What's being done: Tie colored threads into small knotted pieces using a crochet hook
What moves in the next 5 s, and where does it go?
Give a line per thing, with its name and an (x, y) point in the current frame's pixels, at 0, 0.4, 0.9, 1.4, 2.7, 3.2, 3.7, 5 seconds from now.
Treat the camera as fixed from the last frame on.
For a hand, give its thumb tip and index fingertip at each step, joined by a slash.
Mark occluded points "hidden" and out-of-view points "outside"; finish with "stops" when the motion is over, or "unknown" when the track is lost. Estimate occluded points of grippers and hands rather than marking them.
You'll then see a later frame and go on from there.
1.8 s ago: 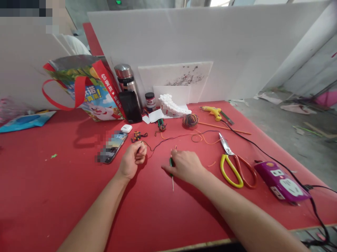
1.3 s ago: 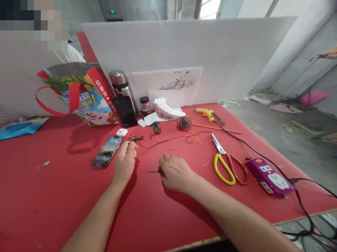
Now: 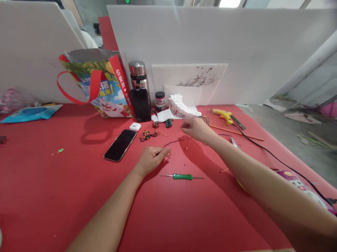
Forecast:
long multicolored thread: (170, 144) (169, 144) (168, 146) (169, 145) (171, 149) (173, 143) (173, 148) (174, 156)
left hand: (171, 148)/(161, 163) (171, 147)/(162, 162) (170, 147)/(163, 161) (169, 145)/(165, 157) (173, 152)/(176, 140) (170, 146)/(170, 141) (173, 149)/(167, 158) (168, 143)/(171, 139)
right hand: (182, 128)/(179, 130) (170, 137)/(172, 133) (215, 151)/(218, 155) unknown

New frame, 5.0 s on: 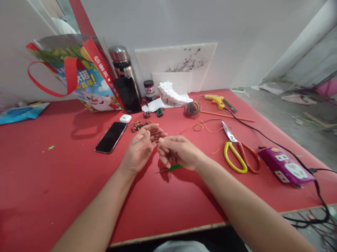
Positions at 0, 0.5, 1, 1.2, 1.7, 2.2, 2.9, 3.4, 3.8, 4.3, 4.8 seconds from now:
long multicolored thread: (159, 142) (162, 145) (160, 146) (158, 144) (157, 143) (155, 146) (162, 145) (162, 138) (167, 143) (159, 141) (156, 131)
left hand: (151, 130)/(156, 127) (163, 145)/(165, 132) (158, 141)/(159, 128) (158, 142)/(160, 129) (158, 143)/(157, 128) (156, 143)/(152, 128) (166, 145)/(168, 144) (163, 144)/(167, 142) (157, 144)/(165, 141) (149, 133)/(160, 125) (147, 131)/(154, 119)
right hand: (156, 137)/(167, 151) (163, 135)/(167, 142) (160, 143)/(169, 150) (159, 142)/(163, 149) (158, 142)/(157, 148) (157, 148)/(161, 156) (164, 139)/(165, 146) (165, 135)/(162, 140) (166, 139)/(170, 146) (160, 145)/(163, 154) (166, 132)/(164, 139)

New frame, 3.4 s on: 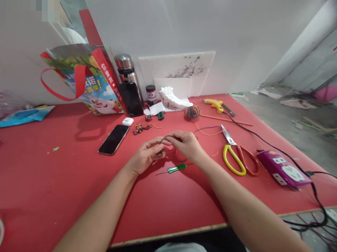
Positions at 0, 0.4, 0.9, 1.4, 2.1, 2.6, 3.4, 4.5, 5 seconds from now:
long multicolored thread: (164, 140) (168, 145) (160, 143) (158, 134) (166, 141) (163, 140) (165, 143) (155, 148) (152, 146)
left hand: (165, 145)/(169, 144) (159, 146)/(167, 143) (152, 135)/(162, 128) (150, 134)/(156, 122) (165, 141)/(170, 131) (161, 139)/(164, 126) (158, 135)/(171, 134) (151, 134)/(150, 118) (147, 134)/(148, 121)
right hand: (166, 138)/(163, 143) (167, 141)/(171, 148) (162, 147)/(164, 156) (167, 134)/(166, 142) (167, 137)/(169, 145) (166, 139)/(167, 145) (171, 134)/(173, 142) (161, 142)/(161, 146) (154, 151)/(159, 147)

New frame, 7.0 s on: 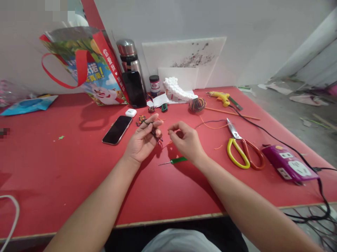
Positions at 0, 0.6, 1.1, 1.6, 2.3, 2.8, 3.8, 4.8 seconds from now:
long multicolored thread: (159, 139) (154, 137) (155, 135) (159, 138) (160, 139) (162, 135) stops
left hand: (155, 125)/(156, 116) (143, 120)/(140, 103) (137, 117)/(134, 102) (153, 124)/(153, 110) (148, 122)/(149, 111) (157, 124)/(161, 116) (157, 121)/(174, 123) (158, 122)/(165, 119)
right hand: (169, 133)/(169, 134) (158, 143)/(159, 144) (170, 142)/(171, 144) (158, 137)/(162, 141) (167, 130)/(166, 135) (166, 133)/(165, 133) (165, 135)/(166, 135) (166, 140)/(164, 140)

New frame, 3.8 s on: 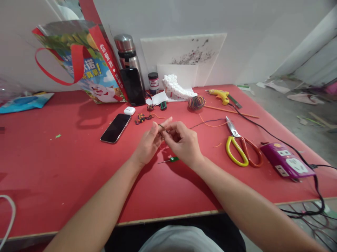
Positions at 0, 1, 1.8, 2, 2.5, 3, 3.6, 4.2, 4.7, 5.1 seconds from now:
long multicolored thread: (163, 130) (161, 131) (162, 134) (161, 133) (162, 132) (157, 136) (162, 134) (163, 132) (164, 133) (165, 131)
left hand: (156, 119)/(174, 121) (157, 120)/(164, 117) (159, 122)/(162, 124) (161, 123)/(164, 124) (159, 122)/(162, 121) (159, 122)/(161, 118) (166, 133)/(166, 117) (169, 136)/(169, 121) (172, 132)/(170, 116) (171, 136)/(171, 116)
right hand: (164, 133)/(166, 133) (165, 138)/(164, 138) (170, 129)/(169, 127) (163, 134)/(165, 134) (169, 128)/(171, 132) (155, 147)/(157, 152) (173, 127)/(172, 128) (174, 129)/(176, 129) (167, 132)/(166, 134) (163, 132)/(161, 134)

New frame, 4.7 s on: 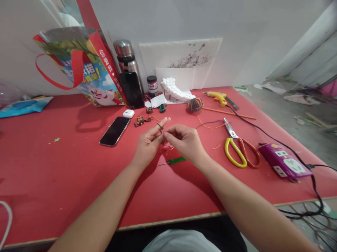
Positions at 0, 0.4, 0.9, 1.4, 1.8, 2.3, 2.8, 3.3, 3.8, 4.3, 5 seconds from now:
green-handled crochet hook: (177, 160) (177, 160) (177, 160) (177, 160) (177, 160) (177, 160) (177, 160) (175, 162) (172, 164) stops
long multicolored thread: (163, 136) (164, 133) (163, 138) (158, 140) (164, 140) (164, 138) (163, 142) (157, 143) (156, 143) (159, 145) (160, 145)
left hand: (171, 134)/(169, 119) (170, 138)/(169, 119) (166, 132)/(168, 124) (158, 130)/(157, 122) (163, 134)/(165, 127) (165, 136)/(168, 128) (161, 135)/(161, 128) (156, 134)/(149, 133) (155, 133)/(149, 134) (156, 135)/(148, 135) (155, 133)/(151, 129)
right hand: (165, 134)/(165, 136) (162, 134)/(160, 136) (164, 138)/(164, 144) (162, 142)/(161, 147) (167, 132)/(169, 135) (167, 135)/(172, 139) (167, 132)/(171, 134) (159, 159)/(161, 161) (158, 165)/(158, 162) (177, 168)/(177, 171) (178, 164)/(174, 164)

